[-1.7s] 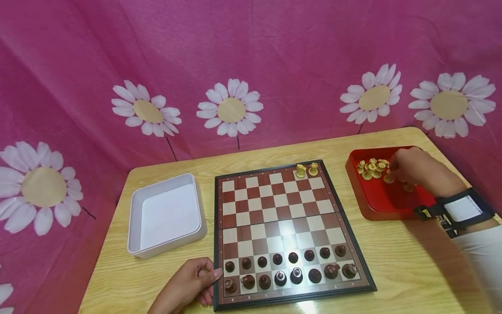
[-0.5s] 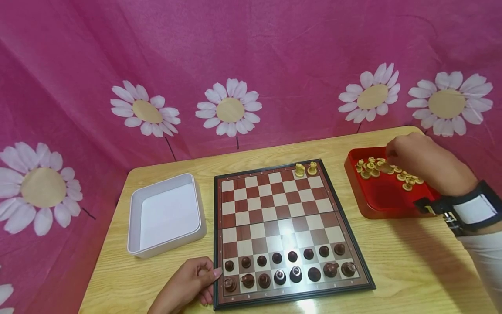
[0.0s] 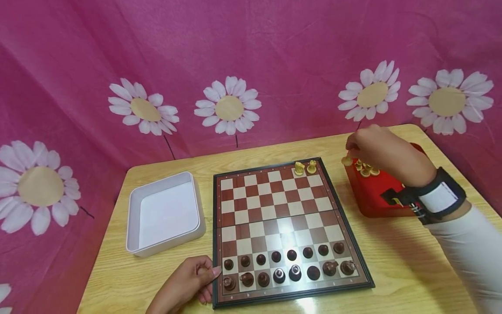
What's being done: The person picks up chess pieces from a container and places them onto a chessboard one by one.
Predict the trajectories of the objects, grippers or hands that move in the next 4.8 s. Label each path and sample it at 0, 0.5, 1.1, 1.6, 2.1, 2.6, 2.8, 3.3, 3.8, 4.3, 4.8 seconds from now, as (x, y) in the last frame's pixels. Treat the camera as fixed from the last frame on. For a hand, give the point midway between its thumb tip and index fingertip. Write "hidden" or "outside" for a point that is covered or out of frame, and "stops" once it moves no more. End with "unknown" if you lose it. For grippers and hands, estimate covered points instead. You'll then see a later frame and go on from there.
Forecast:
cream chess bishop: (347, 159) (306, 159) (289, 168) (286, 172) stops
right hand: (345, 157) (308, 156) (291, 165) (286, 168) (285, 169) (284, 169) (285, 168) (285, 168) (286, 169) (293, 168) (320, 161)

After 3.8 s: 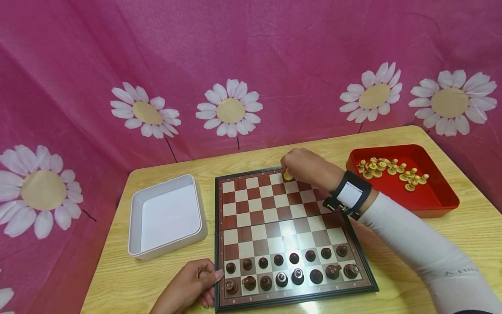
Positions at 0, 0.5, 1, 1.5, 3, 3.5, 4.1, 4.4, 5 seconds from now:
cream chess king: (376, 171) (376, 171) (376, 171) (376, 171) (377, 170) (377, 171) (378, 171) (380, 165) (375, 150)
right hand: (287, 171) (294, 170) (322, 163) (360, 156) (378, 168) (378, 170) (378, 168) (379, 162) (371, 145)

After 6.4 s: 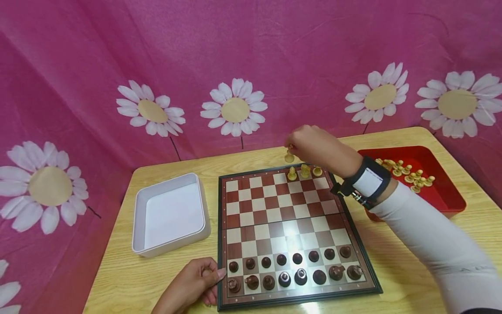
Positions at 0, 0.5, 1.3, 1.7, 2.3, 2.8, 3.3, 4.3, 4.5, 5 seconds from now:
cream chess king: (289, 155) (279, 171) (278, 177) stops
right hand: (290, 152) (279, 166) (279, 172) (281, 170) (281, 171) (281, 170) (301, 162) (369, 165) (369, 170) (372, 171)

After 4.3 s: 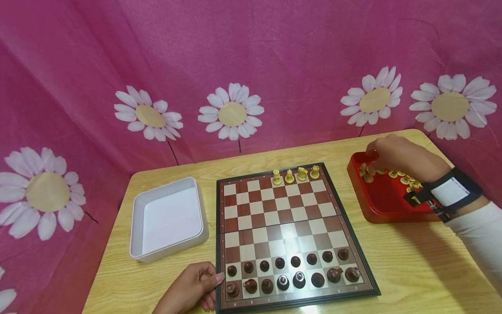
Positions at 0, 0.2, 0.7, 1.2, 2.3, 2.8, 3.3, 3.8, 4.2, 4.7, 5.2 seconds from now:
cream chess queen: (368, 175) (368, 175) (368, 175) (368, 175) (373, 164) (359, 156) (330, 153) (303, 154) (280, 159) (267, 169) (264, 177)
right hand: (365, 167) (365, 171) (368, 172) (369, 173) (371, 160) (357, 153) (328, 150) (303, 149) (282, 156) (269, 165) (265, 174)

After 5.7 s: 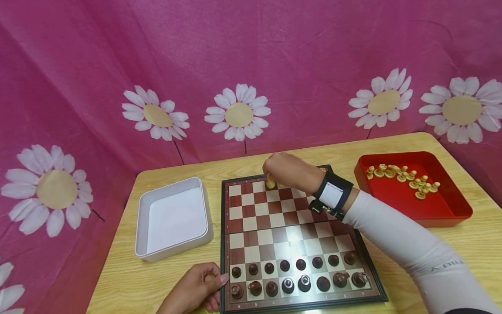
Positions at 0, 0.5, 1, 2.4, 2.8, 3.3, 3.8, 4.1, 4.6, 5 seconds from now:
right hand: (272, 178) (271, 177) (273, 177) (306, 162) (350, 154) (381, 154) (391, 157) (388, 162) (381, 168) (380, 172)

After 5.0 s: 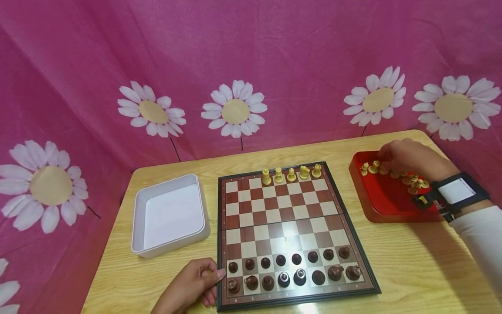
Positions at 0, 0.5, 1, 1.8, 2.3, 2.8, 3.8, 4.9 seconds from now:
cream chess knight: (384, 169) (384, 169) (384, 169) (394, 159) (369, 153) (326, 159) (263, 169) (241, 175)
right hand: (374, 169) (377, 172) (380, 169) (391, 152) (367, 148) (324, 157) (264, 166) (243, 173)

